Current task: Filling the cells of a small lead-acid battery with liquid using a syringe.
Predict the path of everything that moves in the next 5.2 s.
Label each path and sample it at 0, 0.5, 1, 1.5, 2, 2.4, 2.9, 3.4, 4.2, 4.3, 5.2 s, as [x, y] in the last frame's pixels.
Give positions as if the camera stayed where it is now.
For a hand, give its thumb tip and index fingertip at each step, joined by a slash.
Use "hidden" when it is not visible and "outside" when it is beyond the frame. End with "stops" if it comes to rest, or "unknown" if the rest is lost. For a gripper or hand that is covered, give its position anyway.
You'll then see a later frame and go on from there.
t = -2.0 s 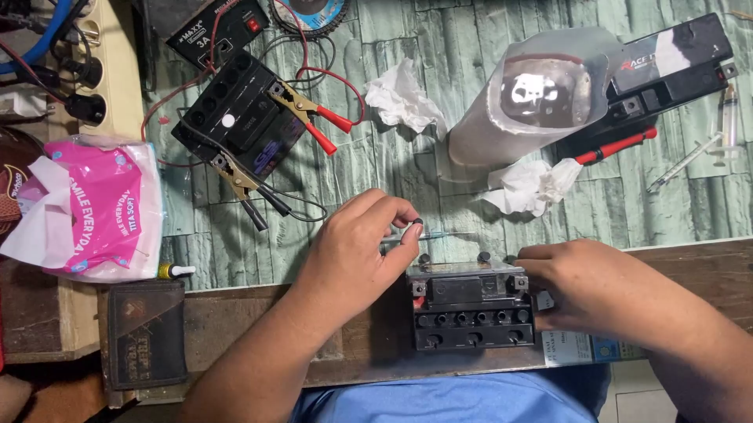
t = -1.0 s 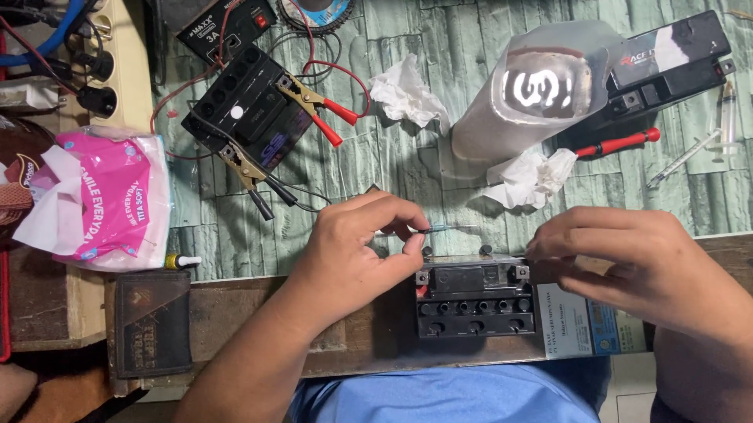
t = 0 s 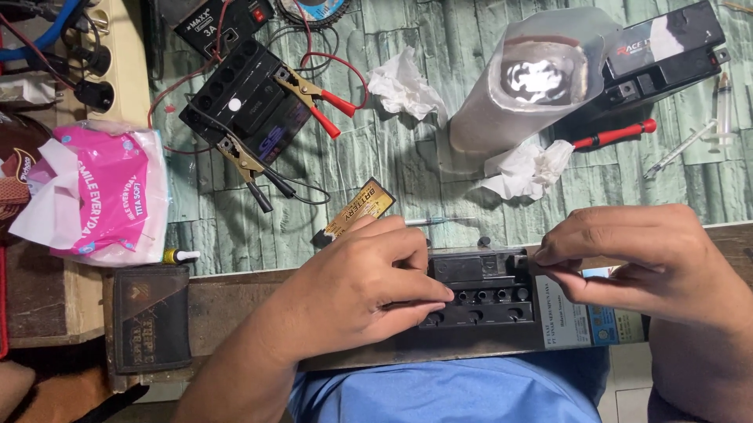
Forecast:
small black lead-acid battery: [480, 289] [474, 289] [473, 289] [475, 290] [476, 289] [477, 290] [477, 290] [476, 294] [477, 309] stops
small black cell cap: [533, 260] hidden hidden hidden hidden hidden [506, 313] stops
small black cell cap: [427, 244] [427, 244] [427, 244] [427, 244] [427, 244] [427, 244] [427, 244] [427, 244] [427, 244] [427, 244] [435, 291]
small black cell cap: [484, 242] [484, 242] [484, 242] [484, 242] [484, 242] [484, 242] [484, 242] [484, 242] [484, 242] [484, 242] [522, 286]
left hand: [440, 303]/[451, 300] [458, 338]/[446, 292] [459, 366]/[444, 293] [449, 369]/[442, 299] [447, 372]/[446, 299] [448, 370]/[446, 302] [437, 360]/[456, 302] [451, 330]/[440, 246] [451, 341]/[446, 275] [414, 350]/[438, 268] [435, 299]/[438, 287]
right hand: [550, 284]/[549, 259] [513, 299]/[509, 280] [513, 305]/[510, 293] [522, 317]/[507, 288] [544, 354]/[509, 298] [530, 349]/[508, 298] [544, 260]/[546, 233] [535, 267]/[517, 263] [538, 258]/[508, 272] [521, 253]/[498, 243] [538, 309]/[531, 283]

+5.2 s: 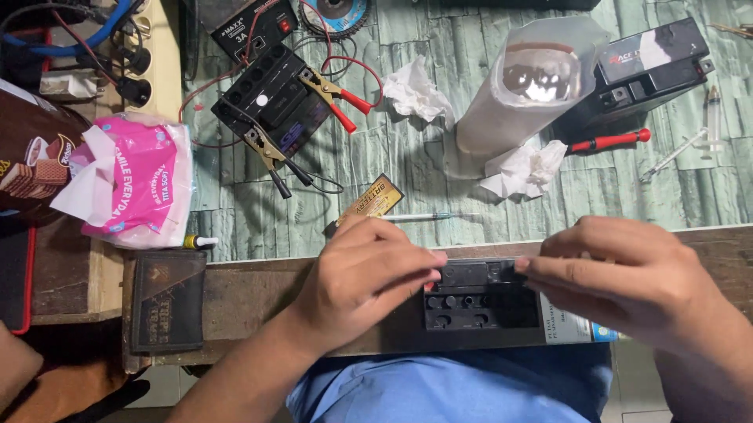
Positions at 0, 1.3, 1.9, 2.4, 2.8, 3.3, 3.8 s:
battery cover with yellow label: [374, 200] [374, 200] [374, 200] [374, 200] [368, 208] [366, 212] [364, 219]
small black cell cap: [438, 268] hidden hidden hidden [470, 299] stops
small black cell cap: [519, 267] hidden hidden hidden [488, 300] stops
left hand: [438, 273]/[441, 258] [471, 346]/[453, 305] [481, 375]/[466, 306] [470, 370]/[469, 304] [351, 253]/[345, 242] [359, 243]/[341, 220] [361, 251]/[342, 229]
right hand: [534, 288]/[527, 261] [519, 325]/[495, 300] [507, 330]/[494, 304] [518, 352]/[490, 299] [544, 287]/[531, 274] [505, 240]/[485, 228] [468, 217]/[477, 207]

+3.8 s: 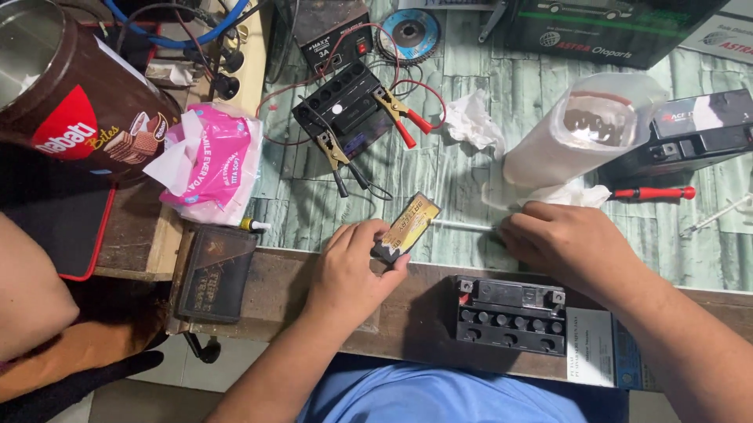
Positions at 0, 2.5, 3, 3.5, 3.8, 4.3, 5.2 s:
battery cover with yellow label: [406, 228] [482, 324] [472, 321] [479, 325] [490, 316] [509, 306] [505, 297]
thin syringe with needle: [464, 227] [492, 208] stops
left hand: [400, 256]/[387, 232] [498, 348]/[480, 326] [491, 345]/[478, 323] [496, 351]/[478, 326] [503, 351]/[489, 341] [441, 298]/[439, 289] [453, 313]/[461, 287]

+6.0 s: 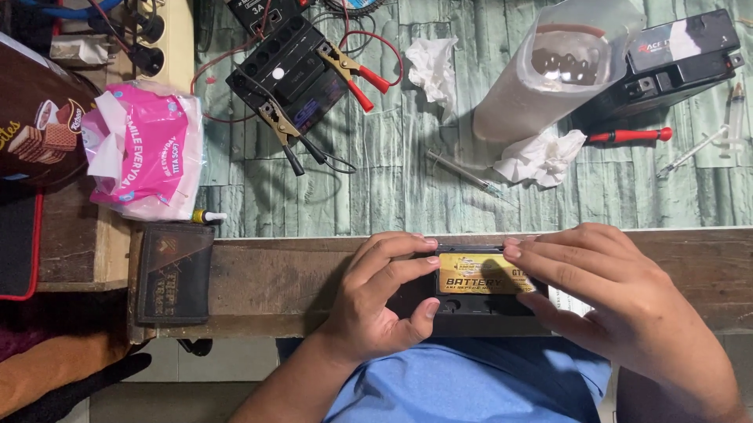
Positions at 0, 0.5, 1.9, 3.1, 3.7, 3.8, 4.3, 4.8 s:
battery cover with yellow label: [485, 274] [539, 236] [494, 274] [492, 273] [497, 318] [498, 320] [498, 320] [495, 299]
left hand: [435, 298]/[436, 263] [438, 302]/[434, 269] [460, 274]/[471, 235] [454, 271]/[441, 237] [456, 324]/[463, 284] [457, 330]/[464, 290] [453, 320]/[463, 286] [447, 297]/[458, 263]
right hand: [521, 297]/[508, 251] [573, 271]/[602, 256] [528, 287]/[528, 263] [524, 277]/[533, 233] [532, 323]/[528, 271] [534, 333]/[527, 279] [550, 315]/[524, 284] [545, 291]/[520, 264]

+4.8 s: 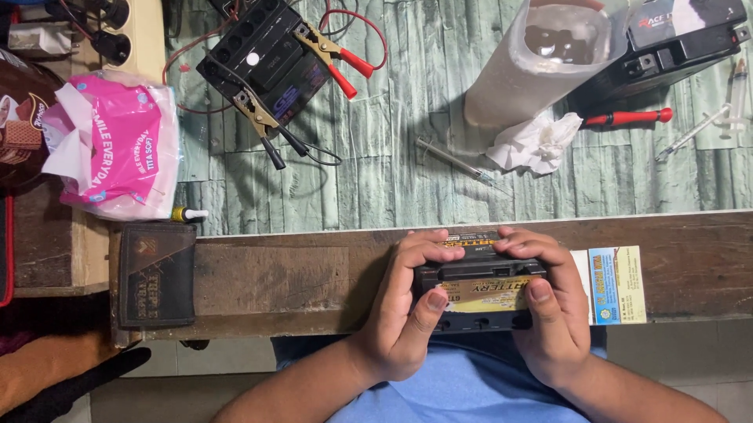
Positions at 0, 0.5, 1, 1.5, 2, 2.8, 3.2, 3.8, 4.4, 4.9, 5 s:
small black lead-acid battery: [480, 284] [477, 269] [474, 264] [471, 265] [476, 264] [472, 262] [473, 264] [461, 276] [401, 254] [370, 243] [371, 243]
battery cover with yellow label: [487, 294] [482, 259] [480, 269] [476, 279] [480, 277] [481, 273] [479, 277] [462, 286] [398, 263] [364, 252] [365, 253]
crumpled white tissue: [533, 143] [533, 143] [533, 143] [533, 143] [533, 143] [533, 143] [533, 143] [533, 143] [533, 143] [537, 190] [473, 229]
left hand: [437, 295]/[449, 258] [426, 264]/[449, 243] [435, 278]/[453, 255] [425, 264]/[433, 257] [422, 269]/[423, 255] [438, 270]/[442, 225] [437, 259]/[440, 232] [433, 303]/[398, 237] [434, 305]/[357, 201] [406, 287]/[326, 189] [406, 287]/[326, 189]
right hand: [540, 284]/[513, 256] [528, 263]/[509, 234] [524, 269]/[520, 257] [527, 262]/[518, 259] [526, 261]/[550, 233] [516, 271]/[503, 225] [516, 269]/[505, 232] [521, 321]/[521, 272] [595, 180]/[562, 133] [557, 197]/[558, 178] [504, 237]/[500, 214]

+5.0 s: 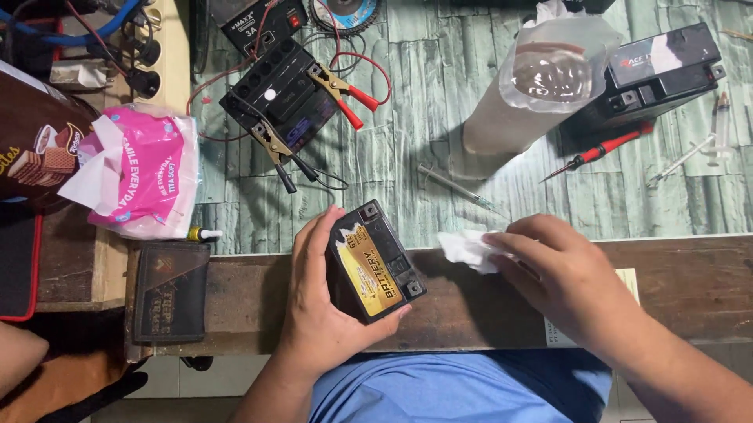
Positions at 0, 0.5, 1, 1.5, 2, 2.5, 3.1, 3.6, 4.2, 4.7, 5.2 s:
small black lead-acid battery: [374, 261] [374, 260] [373, 260] [374, 261] [375, 263] [385, 271] [386, 274] [393, 275] stops
battery cover with yellow label: [368, 270] [368, 270] [367, 269] [367, 269] [369, 270] [379, 276] [380, 278] [384, 278] [385, 271] stops
crumpled white tissue: [471, 249] [469, 207] [443, 283] [475, 234] [570, 201] [520, 225] [491, 191] [509, 192] [513, 222] stops
left hand: [406, 304]/[332, 210] [406, 303]/[333, 210] [407, 304]/[333, 209] [407, 305]/[331, 208] [406, 306]/[330, 208] [400, 329]/[360, 202] [364, 336]/[379, 207] [443, 330]/[352, 212] [350, 306]/[324, 215] [231, 128]/[209, 158] [201, 13]/outside
right hand: [501, 257]/[497, 235] [507, 223]/[477, 211] [459, 305]/[468, 301] [500, 263]/[482, 240] [578, 226]/[567, 207] [547, 256]/[531, 237] [529, 247]/[503, 220] [511, 235]/[512, 216] [529, 245]/[550, 237] [428, 26]/[451, 36] outside/[335, 8]

